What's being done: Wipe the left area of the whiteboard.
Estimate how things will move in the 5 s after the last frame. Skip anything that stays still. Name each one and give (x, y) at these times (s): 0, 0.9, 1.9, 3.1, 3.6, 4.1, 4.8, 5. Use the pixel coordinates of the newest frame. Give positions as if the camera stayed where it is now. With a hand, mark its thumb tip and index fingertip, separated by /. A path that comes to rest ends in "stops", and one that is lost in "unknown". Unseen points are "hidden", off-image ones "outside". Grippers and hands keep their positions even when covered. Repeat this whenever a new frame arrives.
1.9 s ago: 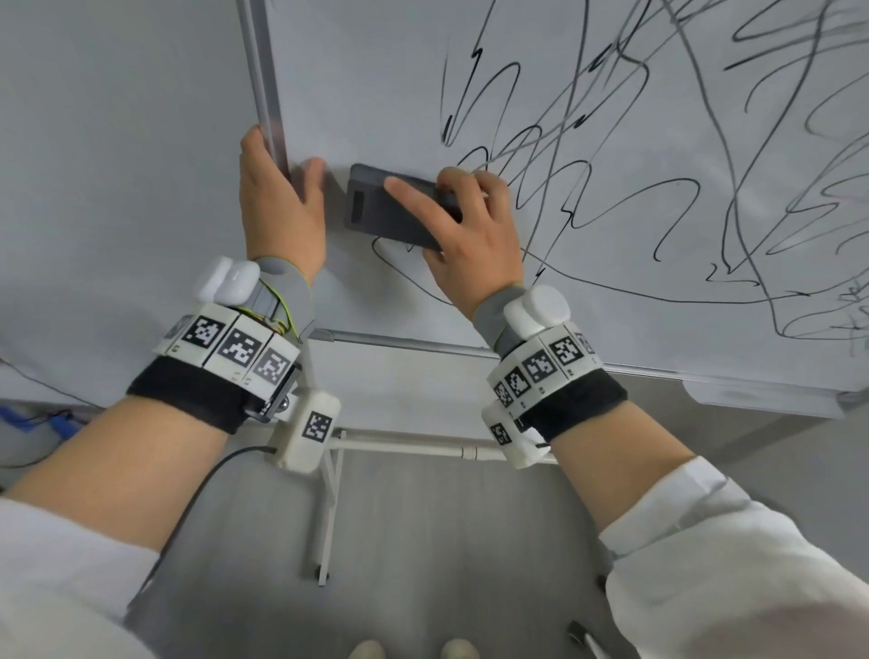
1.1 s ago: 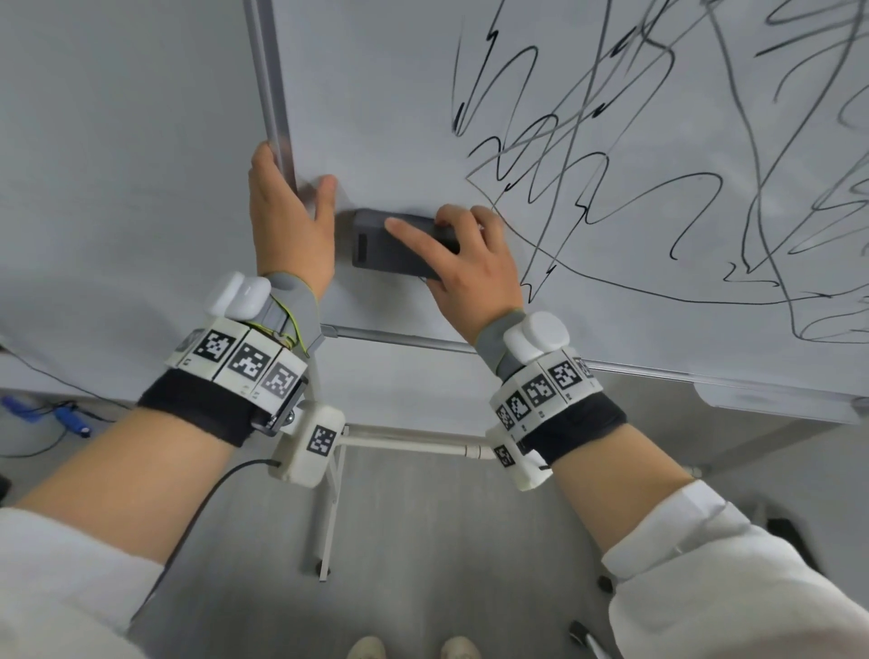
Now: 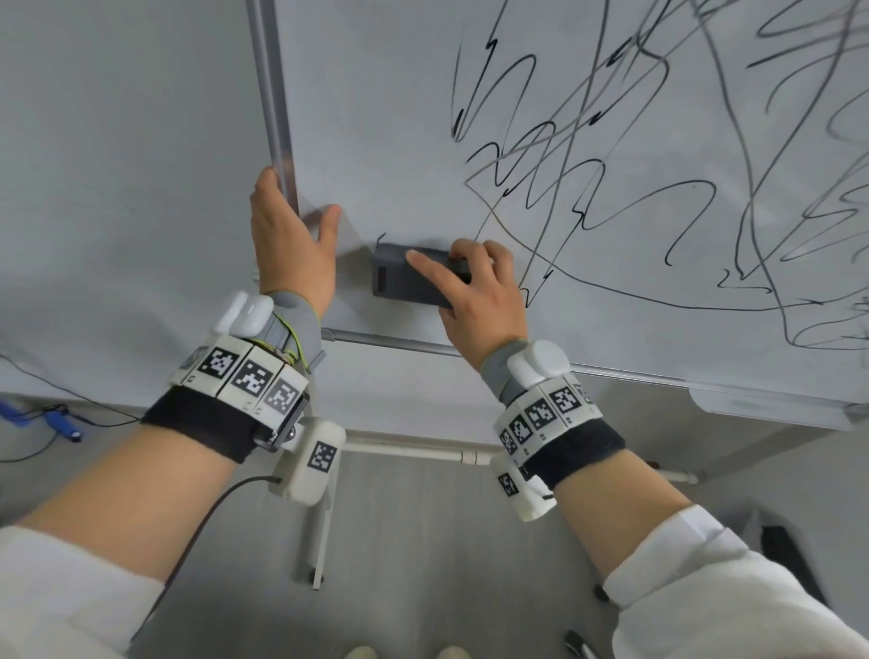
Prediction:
dark gray whiteboard eraser: (426, 276) (398, 282) (447, 286) (474, 312) (470, 315) (473, 310) (456, 304) (479, 318)
left hand: (330, 201)/(270, 171) (302, 196)/(278, 168) (347, 217)/(257, 160) (364, 236)/(299, 158) (369, 244)/(305, 164) (370, 253)/(316, 172) stops
right hand: (463, 291)/(422, 247) (443, 289)/(391, 253) (481, 293)/(442, 258) (509, 317)/(472, 288) (504, 319)/(462, 291) (512, 314)/(468, 284) (495, 309)/(449, 279) (518, 324)/(472, 293)

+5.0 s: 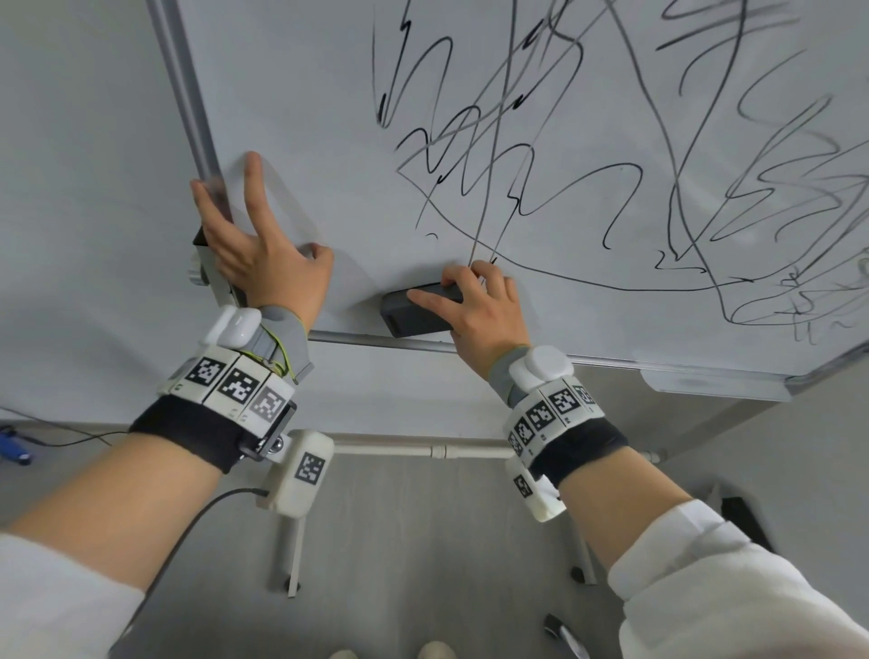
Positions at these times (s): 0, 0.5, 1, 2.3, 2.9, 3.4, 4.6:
dark gray whiteboard eraser: (428, 310) (439, 311) (455, 298) (479, 316) (446, 269) (443, 239) (437, 191)
left hand: (310, 247)/(243, 164) (309, 247)/(241, 163) (320, 240)/(295, 150) (348, 231)/(316, 146) (346, 203)/(320, 132) (338, 165)/(302, 66) (317, 147)/(307, 66)
right hand: (467, 315)/(418, 285) (475, 315)/(431, 286) (488, 309)/(453, 271) (508, 324)/(478, 292) (474, 283)/(444, 237) (471, 251)/(442, 202) (466, 210)/(440, 149)

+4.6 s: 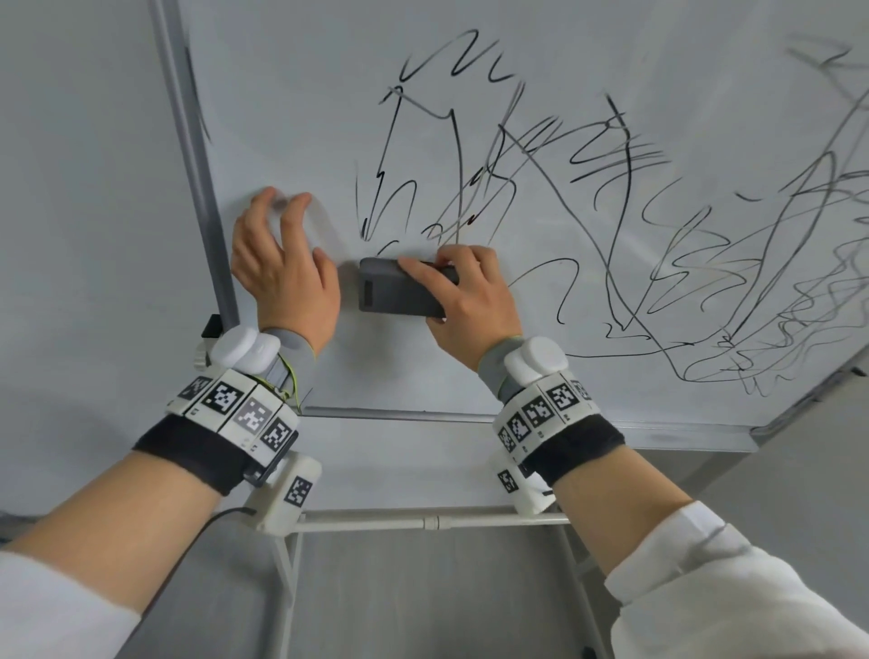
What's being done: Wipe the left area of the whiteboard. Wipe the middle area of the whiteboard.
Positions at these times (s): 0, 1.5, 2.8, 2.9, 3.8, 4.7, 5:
dark gray whiteboard eraser: (411, 288) (397, 249) (386, 236) (384, 226) (402, 154) (384, 182) (435, 83)
left hand: (311, 261)/(303, 202) (310, 211)/(302, 164) (299, 171)/(305, 138) (298, 170)/(304, 136) (301, 166)/(305, 132) (304, 159)/(305, 124) (316, 144)/(312, 100)
right hand: (437, 302)/(412, 256) (414, 267)/(403, 215) (410, 248)/(366, 207) (410, 241)/(369, 196) (422, 182)/(399, 122) (407, 203)/(376, 151) (440, 128)/(441, 52)

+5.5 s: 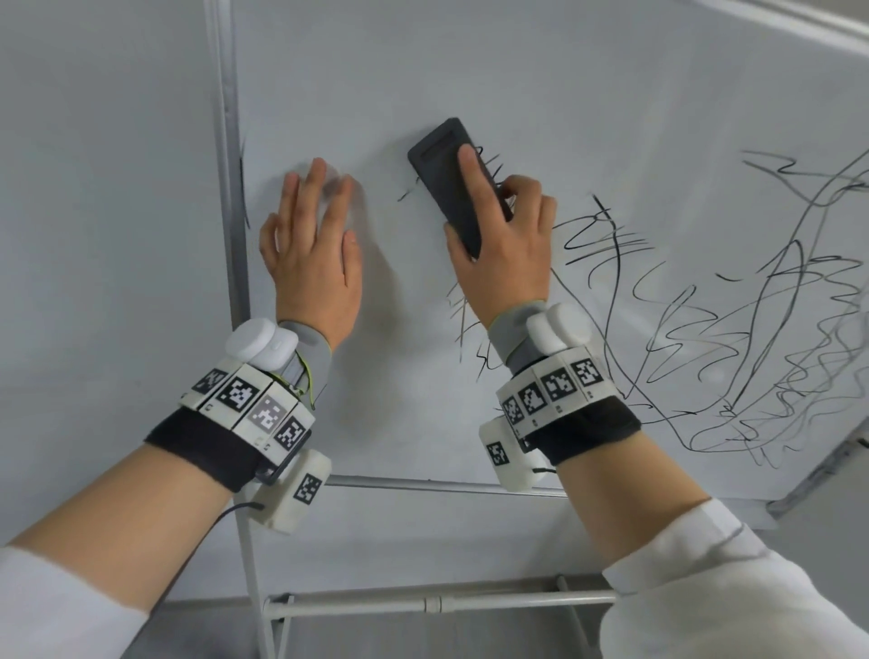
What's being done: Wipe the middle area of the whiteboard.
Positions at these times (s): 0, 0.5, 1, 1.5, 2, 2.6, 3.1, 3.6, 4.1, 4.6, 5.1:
dark gray whiteboard eraser: (460, 186) (453, 194) (416, 197) (456, 177) (518, 164) (520, 155) (520, 169) (490, 243) (469, 280) (473, 303) (481, 295)
left hand: (339, 235)/(344, 180) (352, 228)/(352, 179) (349, 228)/(348, 183) (354, 224)/(355, 186) (373, 213)/(376, 170) (397, 216)/(401, 169) (401, 222)/(402, 174) (399, 230)/(408, 186) (384, 236)/(402, 179) (405, 252)/(421, 199) (408, 262)/(422, 211)
right hand: (458, 223)/(470, 160) (453, 234)/(459, 167) (429, 234)/(422, 169) (453, 219)/(466, 148) (502, 205)/(532, 136) (515, 194)/(538, 125) (521, 208)/(537, 143) (505, 266)/(492, 215) (484, 297)/(461, 253) (491, 317)/(466, 279) (497, 315)/(475, 276)

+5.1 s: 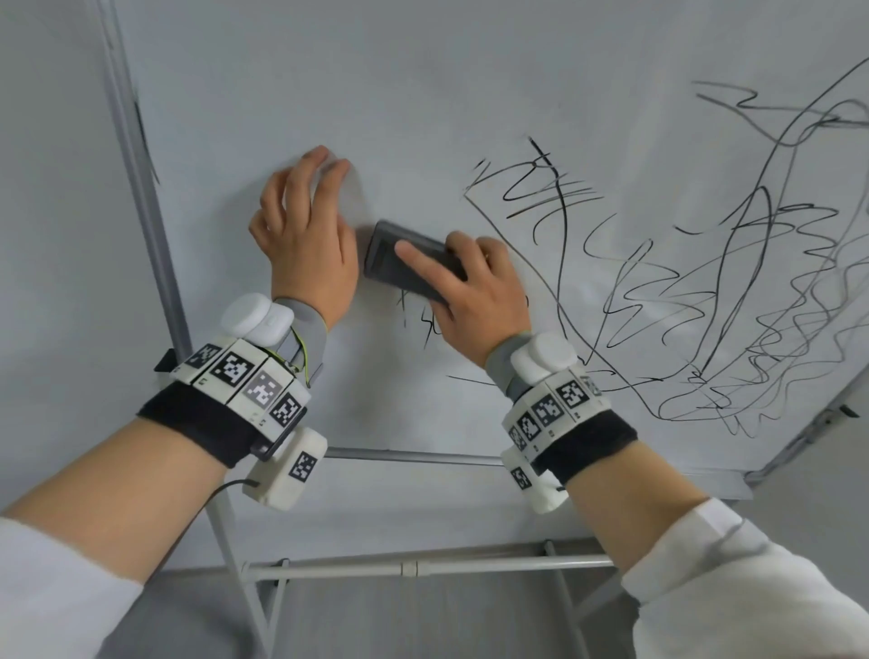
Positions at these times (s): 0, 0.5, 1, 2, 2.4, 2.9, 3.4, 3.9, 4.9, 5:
dark gray whiteboard eraser: (418, 262) (413, 228) (429, 259) (439, 330) (444, 354) (434, 333) (436, 330) (487, 291) (444, 295) (432, 311)
left hand: (327, 226)/(343, 168) (339, 210)/(341, 173) (346, 222)/(350, 186) (377, 262)/(379, 224) (378, 270)/(383, 234) (373, 271)/(380, 238) (377, 280)/(379, 244) (395, 284)/(398, 251) (378, 273)/(388, 243) (376, 274)/(386, 245)
right hand: (439, 283)/(408, 241) (439, 252)/(407, 201) (451, 280)/(418, 236) (468, 336)/(423, 310) (473, 359)/(428, 336) (467, 339)/(419, 315) (466, 336)/(422, 312) (510, 302)/(487, 269) (469, 304)/(437, 271) (458, 320)/(421, 290)

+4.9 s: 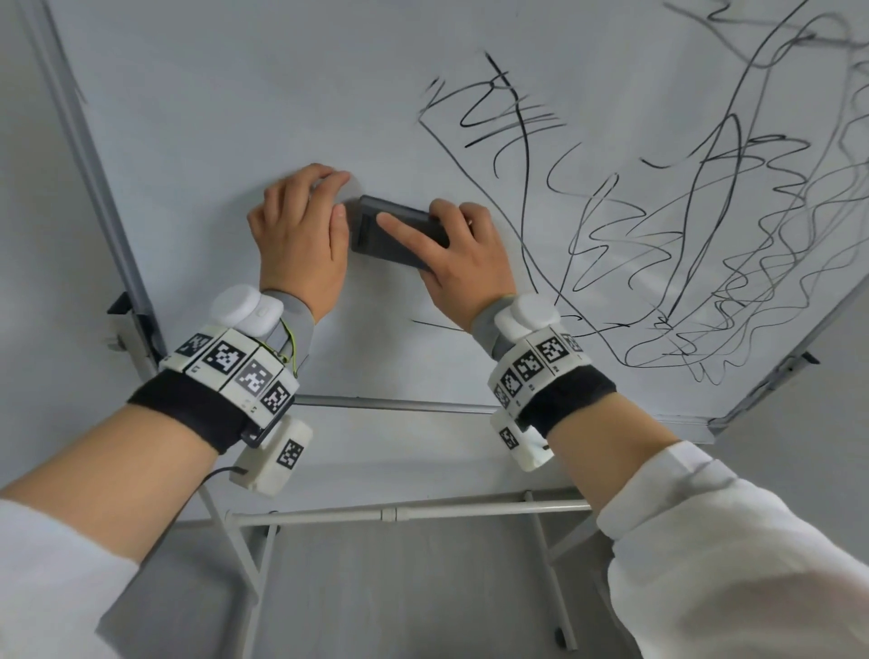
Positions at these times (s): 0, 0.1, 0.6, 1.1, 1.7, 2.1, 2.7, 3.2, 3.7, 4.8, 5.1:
dark gray whiteboard eraser: (405, 235) (393, 253) (384, 243) (399, 247) (436, 243) (464, 262) (484, 262) (457, 303) (437, 313) (465, 334) (461, 329)
left hand: (331, 208)/(343, 179) (329, 210)/(341, 180) (322, 219)/(330, 188) (333, 226)/(343, 194) (368, 237)/(373, 207) (379, 250)/(384, 218) (381, 255)/(388, 225) (385, 264)/(391, 234) (386, 274)/(391, 242) (390, 277)/(398, 250) (400, 277)/(409, 249)
right hand: (432, 246)/(395, 208) (421, 263)/(379, 229) (413, 254)/(371, 222) (429, 255)/(388, 220) (462, 251)/(430, 216) (490, 270)/(458, 236) (501, 276)/(480, 238) (485, 307)/(446, 281) (464, 313)/(424, 292) (508, 339)/(444, 323) (507, 330)/(443, 321)

